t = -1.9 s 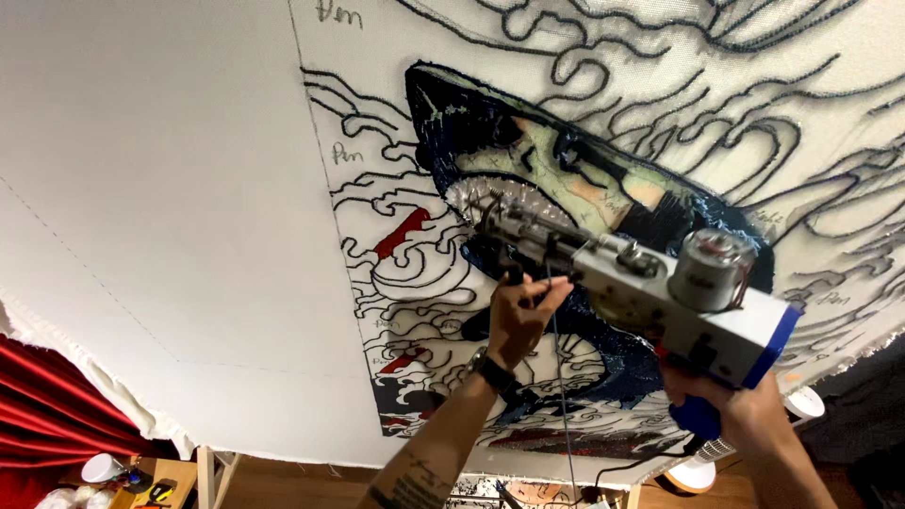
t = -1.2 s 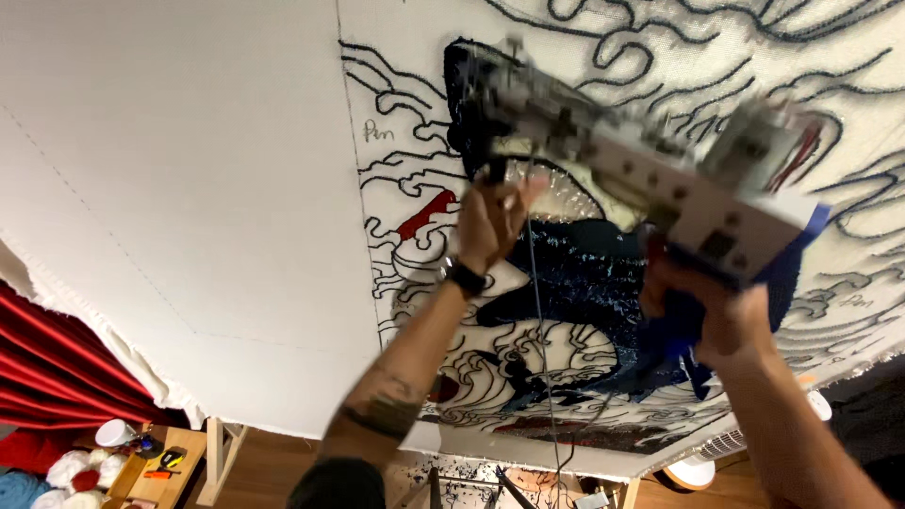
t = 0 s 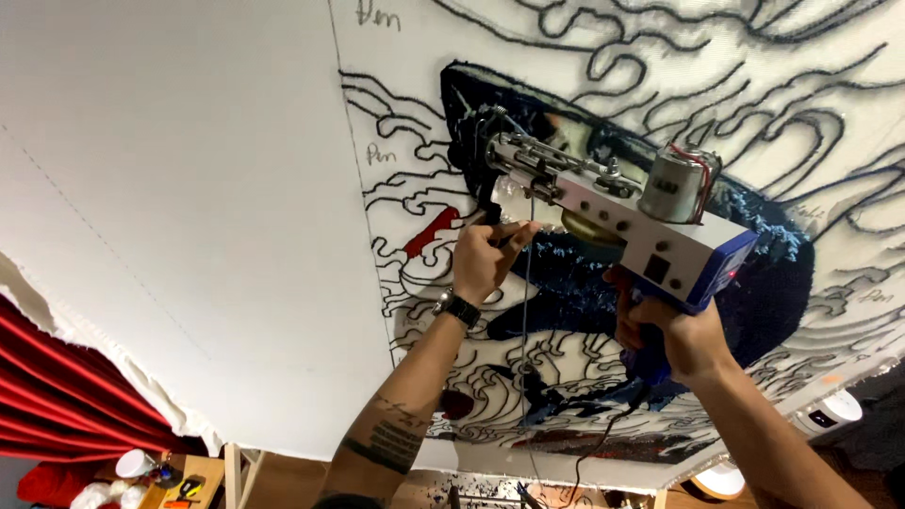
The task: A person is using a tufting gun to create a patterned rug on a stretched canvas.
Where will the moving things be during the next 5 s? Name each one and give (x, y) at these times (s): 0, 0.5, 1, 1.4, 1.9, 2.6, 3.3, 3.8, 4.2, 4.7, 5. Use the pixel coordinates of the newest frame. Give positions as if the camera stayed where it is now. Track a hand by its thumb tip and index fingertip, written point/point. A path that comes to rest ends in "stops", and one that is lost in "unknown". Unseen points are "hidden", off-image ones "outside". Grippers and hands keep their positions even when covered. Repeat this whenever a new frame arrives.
silver and blue tufting gun: (629, 226) (626, 219) (597, 219) (511, 228) (541, 214) (502, 222) (512, 222) (524, 217) (529, 216) (531, 214) (515, 216)
left hand: (524, 227)/(520, 228) (529, 216)/(524, 210) (527, 214)/(517, 208) (468, 203)/(469, 207) (454, 176)/(439, 187) (440, 163)/(423, 168) (446, 165)/(420, 166) (451, 169)/(428, 168) (455, 170)/(434, 165) (457, 172)/(439, 162) (457, 173)/(441, 161)
right hand: (624, 313)/(617, 302) (628, 310)/(610, 285) (597, 306)/(603, 314) (535, 311)/(541, 295) (494, 265)/(505, 286) (444, 283)/(447, 262) (482, 291)/(490, 287) (490, 288)/(502, 300) (491, 289)/(500, 299) (501, 288)/(501, 310) (501, 289)/(505, 272)

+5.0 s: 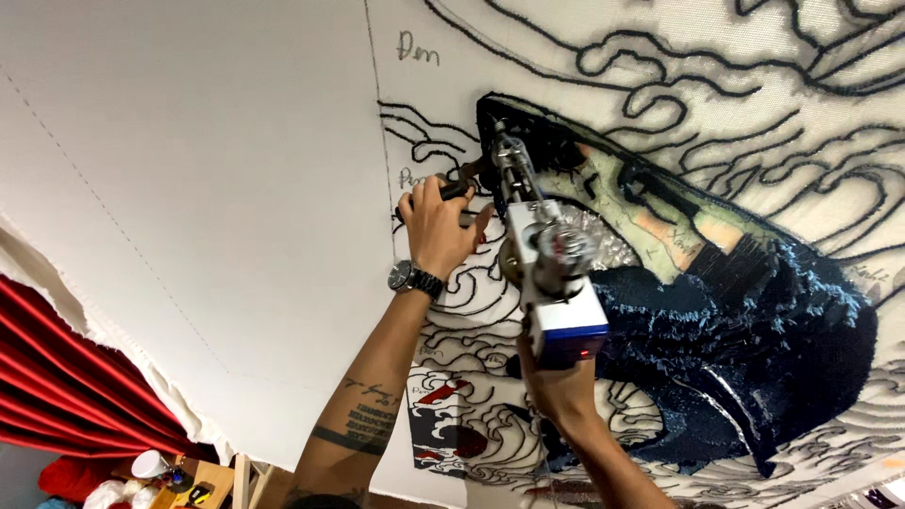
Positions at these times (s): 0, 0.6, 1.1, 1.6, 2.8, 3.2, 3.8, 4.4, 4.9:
silver and blue tufting gun: (544, 257) (524, 264) (568, 272) (555, 267) (535, 256) (539, 250) (532, 243) (609, 242) (737, 278)
left hand: (487, 210)/(471, 196) (497, 217)/(470, 225) (520, 239)/(494, 196) (512, 231)/(491, 190) (493, 217)/(481, 178) (501, 225)/(473, 210) (481, 215)/(461, 198) (545, 232)/(519, 203) (559, 249)/(562, 263)
right hand: (526, 334)/(531, 316) (529, 356)/(532, 318) (607, 361)/(607, 330) (591, 357)/(595, 308) (546, 338)/(553, 298) (562, 333)/(563, 310) (556, 330)/(556, 306) (623, 323)/(653, 273) (744, 355)/(722, 328)

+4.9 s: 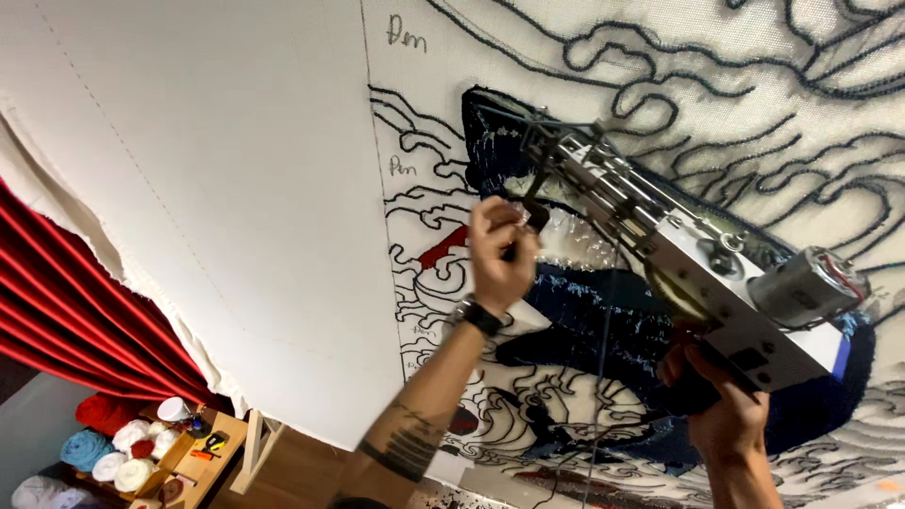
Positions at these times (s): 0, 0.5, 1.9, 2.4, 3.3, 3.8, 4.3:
silver and blue tufting gun: (700, 276) (700, 267) (645, 279) (638, 282) (640, 279) (623, 274) (603, 259)
left hand: (530, 233)/(533, 248) (496, 132)/(493, 120) (569, 325)/(568, 330) (561, 343)/(562, 341) (544, 287)/(541, 263) (557, 268)/(546, 230) (562, 264)/(549, 225)
right hand: (695, 351)/(681, 324) (708, 358)/(692, 333) (636, 352)/(617, 331) (632, 350)/(634, 325) (635, 352)/(644, 318) (600, 326)/(593, 319) (570, 311)/(568, 323)

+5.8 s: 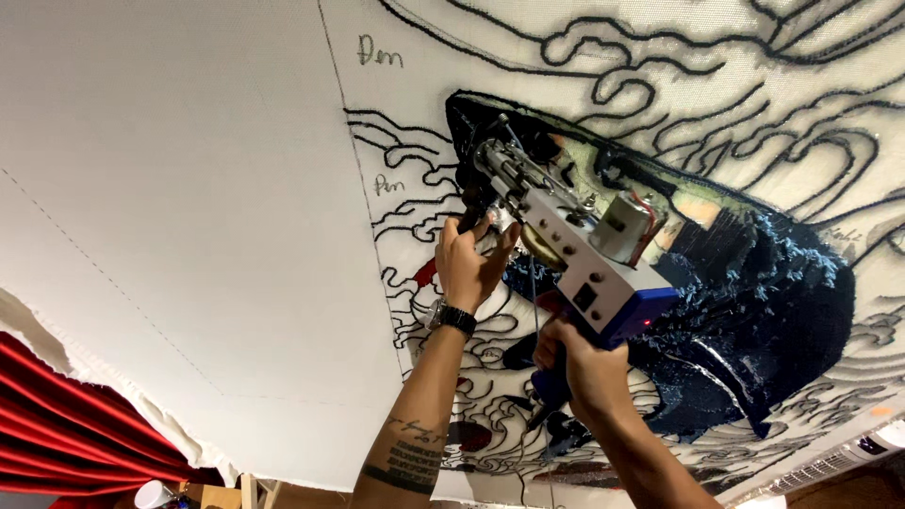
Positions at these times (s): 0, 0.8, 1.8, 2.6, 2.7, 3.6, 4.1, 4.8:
silver and blue tufting gun: (573, 252) (568, 263) (532, 257) (523, 252) (521, 250) (654, 246) (717, 238) (671, 263)
left hand: (511, 231)/(481, 258) (510, 233)/(474, 245) (499, 235)/(482, 215) (490, 228)/(466, 204) (491, 228)/(469, 209) (549, 224)/(516, 218) (596, 217)/(549, 187) (575, 258)/(559, 262)
right hand: (545, 323)/(538, 312) (529, 333)/(524, 317) (571, 341)/(555, 298) (555, 331)/(556, 310) (554, 329)/(553, 299) (645, 329)/(647, 308) (700, 350)/(693, 312) (675, 352)/(656, 316)

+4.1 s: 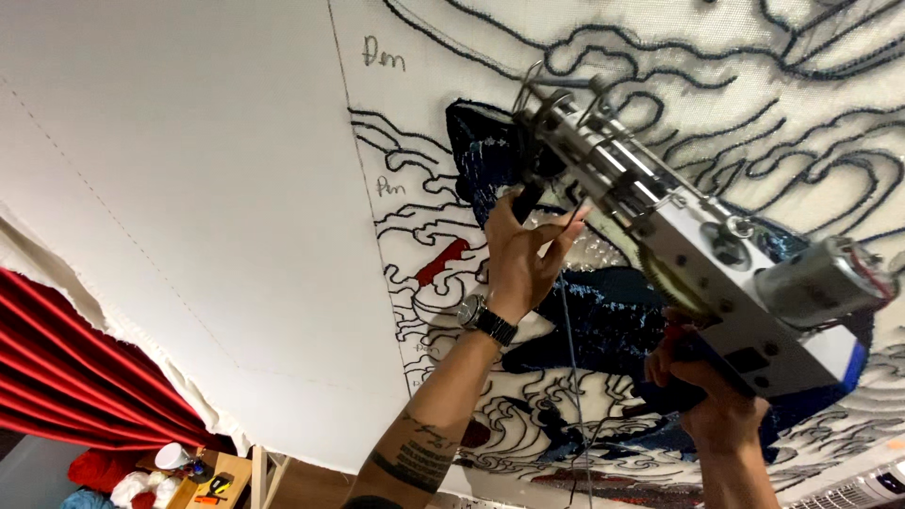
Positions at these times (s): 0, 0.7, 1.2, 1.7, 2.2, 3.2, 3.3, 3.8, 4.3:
silver and blue tufting gun: (700, 254) (655, 276) (644, 272) (627, 264) (614, 266) (515, 295) (523, 289) (523, 306) (520, 306)
left hand: (578, 226)/(537, 192) (561, 264)/(549, 266) (549, 284)/(541, 284) (537, 290)/(529, 287) (545, 294)/(535, 257) (479, 248)/(485, 235) (485, 243)/(485, 247) (486, 252)/(480, 243) (484, 279)/(486, 262)
right hand: (676, 366)/(673, 327) (647, 366)/(634, 328) (637, 373)/(626, 326) (621, 360)/(613, 324) (598, 359)/(607, 328) (536, 386)/(533, 351) (533, 387)/(539, 359) (516, 394)/(527, 394) (529, 406)/(532, 383)

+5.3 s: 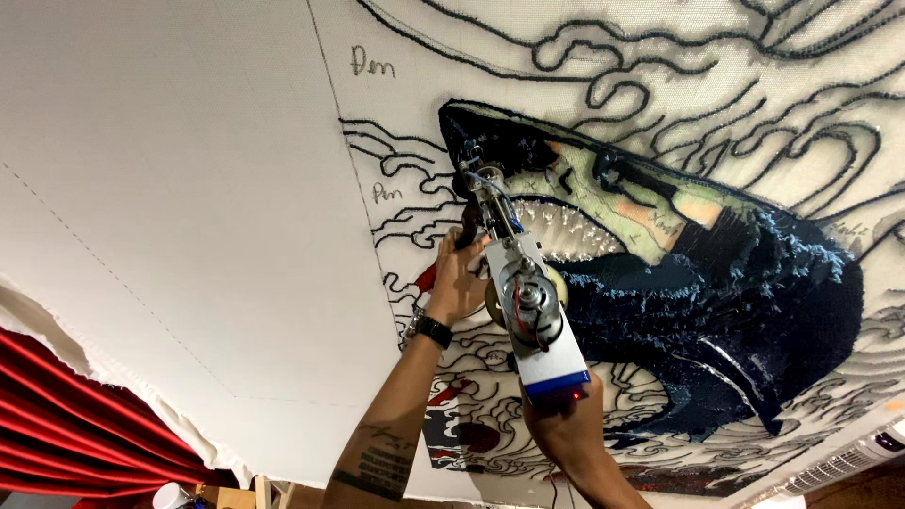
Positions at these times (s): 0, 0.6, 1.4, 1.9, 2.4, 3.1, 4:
silver and blue tufting gun: (523, 290) (538, 263) (549, 251) (506, 277) (454, 268) (428, 260) (480, 255)
left hand: (486, 248)/(483, 240) (506, 258)/(486, 223) (508, 250)/(489, 219) (478, 248)/(478, 231) (442, 226)/(441, 239) (433, 210)/(418, 208) (438, 198)/(419, 198)
right hand: (525, 384)/(533, 396) (524, 344)/(532, 342) (537, 338)/(544, 352) (513, 373)/(518, 351) (447, 371)/(457, 312) (406, 356)/(418, 312) (431, 345)/(444, 345)

